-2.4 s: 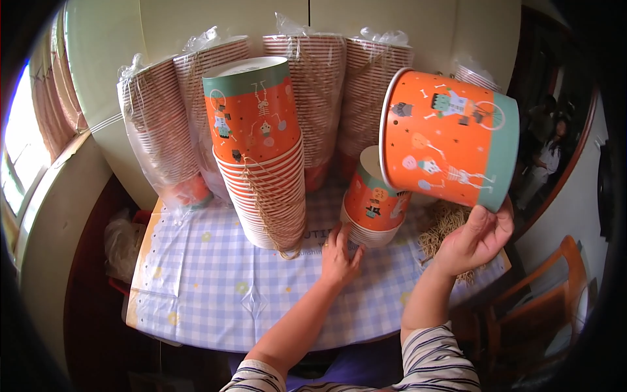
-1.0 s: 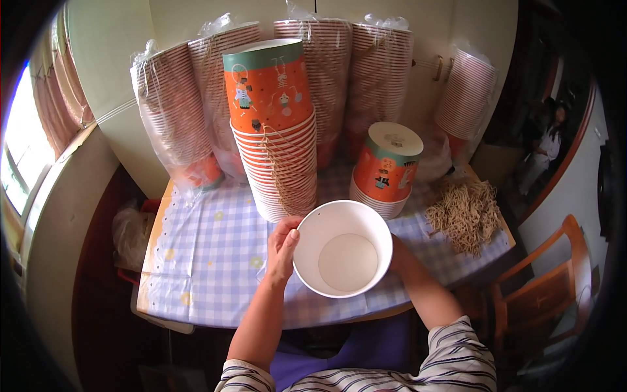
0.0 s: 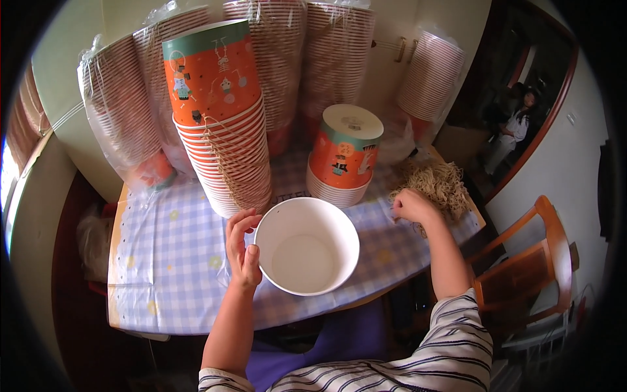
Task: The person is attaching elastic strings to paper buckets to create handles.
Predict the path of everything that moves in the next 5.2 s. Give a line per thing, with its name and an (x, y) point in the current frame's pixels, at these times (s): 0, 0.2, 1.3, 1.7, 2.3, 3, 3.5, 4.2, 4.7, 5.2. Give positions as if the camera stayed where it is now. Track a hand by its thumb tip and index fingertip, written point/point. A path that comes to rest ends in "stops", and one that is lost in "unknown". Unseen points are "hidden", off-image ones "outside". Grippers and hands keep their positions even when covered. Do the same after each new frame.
tan elastic string: hidden hidden hidden hidden (394, 209) (408, 185) (439, 135) (469, 131) (474, 122) (468, 115)
right hand: (400, 213)/(399, 212) (404, 209)/(401, 207) (397, 192)/(399, 191) (396, 206)/(397, 206) (398, 207)/(394, 201) (414, 159)/(413, 162) (458, 88)/(454, 91) (484, 48)/(485, 46) (486, 35)/(485, 35) (495, 48)/(494, 48)

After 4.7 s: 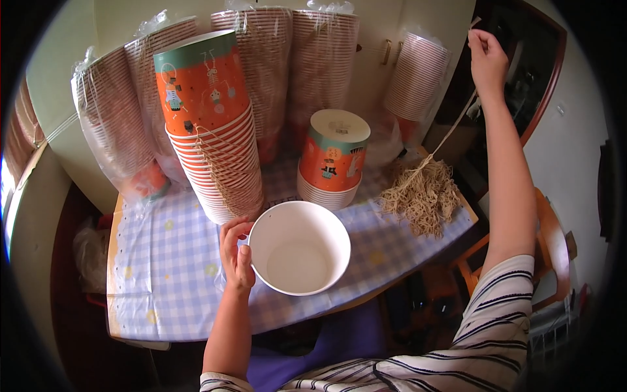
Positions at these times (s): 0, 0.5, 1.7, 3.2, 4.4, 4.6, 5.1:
tan elastic string: (458, 120) (452, 113) (281, 207) (285, 203) (284, 204) (287, 214) (288, 212)
left hand: (246, 245)/(251, 225) (245, 246)/(250, 225) (265, 218)/(268, 211) (280, 207)/(280, 207) (278, 211)/(276, 211) (279, 215)/(277, 213) (283, 218)/(280, 214)
right hand: (467, 33)/(466, 33) (476, 46)/(476, 46) (294, 201)/(292, 196) (293, 203)/(293, 197) (294, 211)/(293, 202) (295, 217)/(294, 208) (299, 213)/(298, 208)

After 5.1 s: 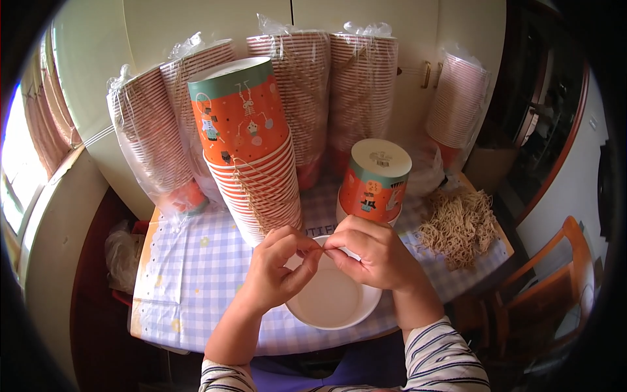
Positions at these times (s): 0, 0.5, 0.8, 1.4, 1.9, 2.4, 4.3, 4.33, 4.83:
orange paper bucket with white interior: (333, 289) (333, 289) (333, 289) (334, 282) (334, 282) (333, 283) (327, 251) (326, 250) (324, 247)
tan elastic string: (322, 249) (324, 247) (321, 246) (314, 244) (312, 244) (310, 241) (302, 285) stops
left hand: (317, 254)/(315, 250) (314, 255)/(315, 249) (312, 251)/(314, 247) (295, 241)/(301, 238) (300, 243)/(306, 240) (301, 244)/(307, 241) (298, 288)/(302, 291) stops
right hand: (334, 250)/(333, 246) (336, 247)/(332, 244) (332, 248)/(330, 244) (322, 250)/(325, 250) (320, 245)/(324, 246) (317, 245)/(321, 245) (311, 299)/(310, 297) (311, 298)/(310, 297) (319, 301)/(316, 299)

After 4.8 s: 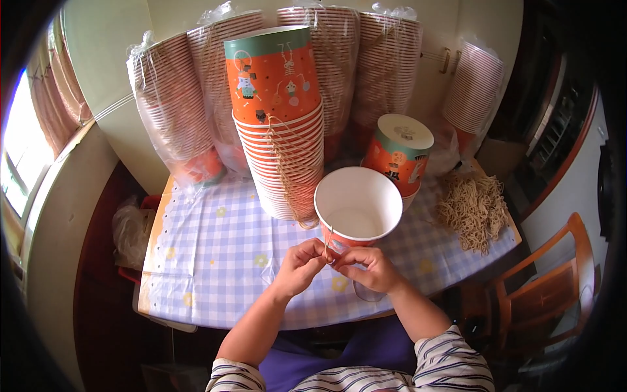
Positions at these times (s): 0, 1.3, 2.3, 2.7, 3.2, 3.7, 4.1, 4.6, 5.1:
tan elastic string: (327, 255) (333, 276) (330, 274) (329, 275) (329, 275) (330, 274) (330, 275) (333, 278) (335, 280)
left hand: (325, 259)/(326, 263) (328, 255)/(333, 231) (331, 247)/(329, 246) (330, 245)/(330, 247) (326, 245)/(329, 246) (328, 246)/(329, 248) (327, 245)/(326, 247) (325, 246)/(326, 239) (325, 246)/(327, 239)
right hand: (340, 271)/(337, 269) (337, 261)/(339, 258) (342, 245)/(344, 241) (340, 243)/(340, 236) (336, 246)/(332, 241) (337, 240)/(330, 240) stops

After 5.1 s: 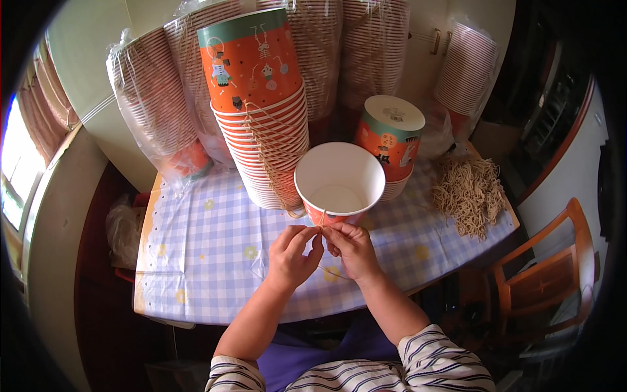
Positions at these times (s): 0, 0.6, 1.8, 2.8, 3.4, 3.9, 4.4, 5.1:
left hand: (315, 235)/(317, 228) (315, 236)/(312, 233) (315, 231)/(315, 226) (318, 232)/(320, 232) (312, 231)/(319, 235) (315, 233)/(318, 237) (314, 235)/(316, 238) (318, 240)/(320, 242)

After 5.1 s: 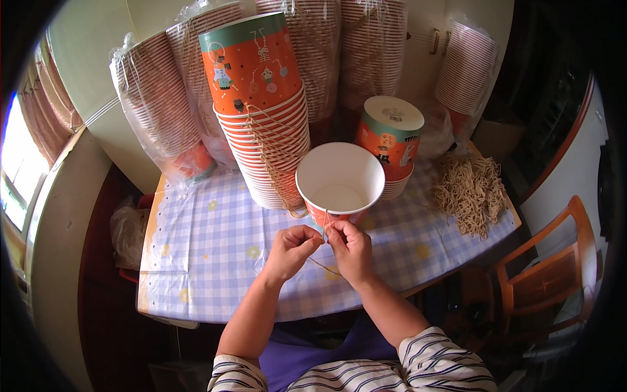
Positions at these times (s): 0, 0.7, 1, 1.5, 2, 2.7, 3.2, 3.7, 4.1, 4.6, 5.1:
orange paper bucket with white interior: (340, 183) (340, 183) (340, 183) (340, 183) (342, 183) (338, 194) (333, 193) (339, 195) (339, 194) (336, 194) (337, 199)
tan elastic string: (321, 265) (322, 264) (326, 256) (326, 254) (325, 268) (353, 278) (352, 277) (354, 278) (352, 278) (351, 279) (368, 244)
left hand: (319, 239)/(321, 241) (320, 246)/(321, 251) (325, 254)/(325, 259) (325, 262)/(323, 263) (313, 247)/(314, 237) (364, 235)/(361, 227) (354, 231)/(354, 223) (364, 228)/(371, 210) (362, 228)/(371, 209) (357, 230)/(364, 211) (352, 284)/(343, 256)
right hand: (327, 229)/(329, 230) (321, 240)/(321, 240) (323, 236)/(322, 237) (324, 215)/(322, 219) (331, 220)/(330, 222) (366, 231)/(361, 234) (360, 234)/(355, 237) (357, 237)/(353, 237) (355, 237)/(350, 236) (355, 237)/(350, 236) (375, 254)/(361, 261)

